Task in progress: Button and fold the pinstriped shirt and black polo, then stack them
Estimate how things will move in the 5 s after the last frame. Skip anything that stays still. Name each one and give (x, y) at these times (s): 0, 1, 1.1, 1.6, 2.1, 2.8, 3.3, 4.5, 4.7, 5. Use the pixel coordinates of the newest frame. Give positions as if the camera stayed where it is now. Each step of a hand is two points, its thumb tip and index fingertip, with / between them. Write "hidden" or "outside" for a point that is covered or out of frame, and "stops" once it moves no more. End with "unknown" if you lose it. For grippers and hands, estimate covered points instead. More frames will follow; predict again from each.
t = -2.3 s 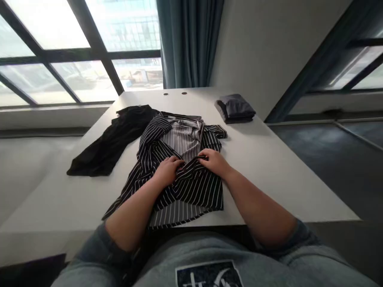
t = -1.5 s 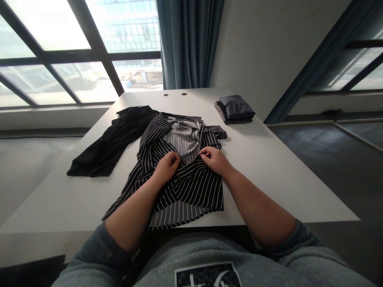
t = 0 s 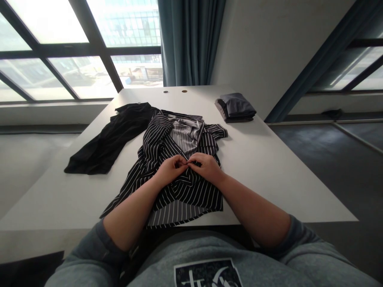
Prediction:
left hand: (188, 167)/(186, 165) (185, 164)/(185, 163) (185, 164)/(185, 163) (187, 164)/(183, 162) (188, 164)/(183, 162) (187, 166)/(182, 164) (189, 165)/(184, 165) (186, 162)/(185, 159) (184, 159)/(183, 156) (174, 149)/(174, 149)
right hand: (188, 164)/(187, 164) (190, 163)/(187, 162) (189, 163)/(187, 162) (189, 164)/(186, 162) (189, 164)/(188, 163) (189, 167)/(187, 166) (189, 166)/(187, 166) (197, 168)/(195, 167) (200, 165)/(199, 162) (208, 157)/(206, 156)

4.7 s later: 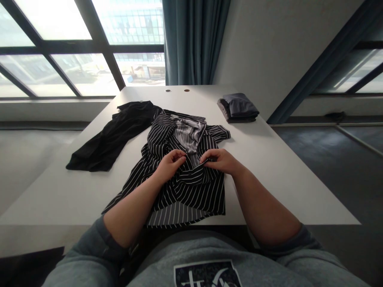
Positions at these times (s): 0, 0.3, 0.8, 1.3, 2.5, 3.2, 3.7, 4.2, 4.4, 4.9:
left hand: (187, 158)/(185, 155) (176, 148)/(176, 148) (189, 162)/(191, 160) (190, 164)/(190, 162) (190, 162)/(189, 160) (190, 164)/(188, 166) (191, 164)/(188, 166) (191, 164)/(188, 164) (191, 167)/(189, 164) (187, 172)/(189, 168)
right hand: (202, 165)/(201, 162) (211, 156)/(209, 155) (195, 167)/(192, 169) (193, 164)/(192, 163) (194, 163)/(194, 164) (194, 166)/(192, 166) (192, 165)/(193, 162) (192, 165)/(190, 162) (192, 164)/(192, 162) (202, 165)/(200, 165)

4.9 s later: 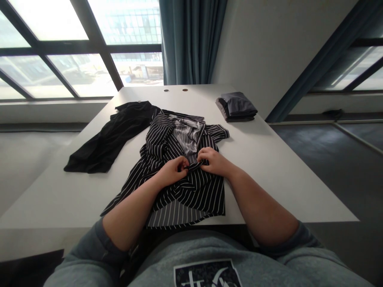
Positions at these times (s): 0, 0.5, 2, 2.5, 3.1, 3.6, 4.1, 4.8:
black pinstriped shirt: (187, 177) (184, 169) (183, 177) stops
left hand: (187, 172)/(188, 168) (182, 199)/(184, 185) (177, 167)/(178, 168) (180, 160)/(182, 161) (184, 156)/(184, 156) (186, 157)/(186, 156) stops
right hand: (201, 165)/(199, 165) (202, 157)/(200, 158) (196, 168)/(193, 169) (196, 160)/(193, 162) (190, 151)/(188, 152) (190, 156)/(188, 156) (190, 157)/(185, 153) (191, 157)/(187, 159)

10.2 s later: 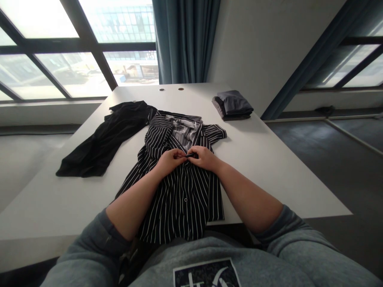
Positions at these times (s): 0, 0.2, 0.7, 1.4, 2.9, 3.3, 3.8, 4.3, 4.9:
left hand: (186, 160)/(185, 157) (187, 160)/(185, 159) (187, 161)/(184, 161) (188, 163)/(184, 163) (187, 161)/(184, 161) (188, 164)/(184, 166) (177, 150)/(176, 150) (184, 153)/(178, 152) (182, 150)/(182, 148)
right hand: (189, 159)/(187, 157) (190, 159)/(188, 158) (191, 160)/(187, 159) (191, 162)/(187, 160) (189, 159)/(189, 157) (199, 152)/(194, 150) (197, 148)/(192, 148) (196, 148)/(193, 148) (193, 148)/(190, 148)

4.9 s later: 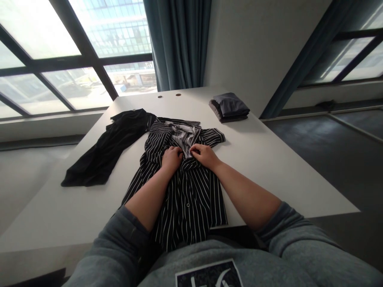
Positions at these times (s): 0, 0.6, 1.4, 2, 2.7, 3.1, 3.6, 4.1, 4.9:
left hand: (181, 154)/(182, 153) (186, 154)/(187, 154) (187, 154)/(188, 153) stops

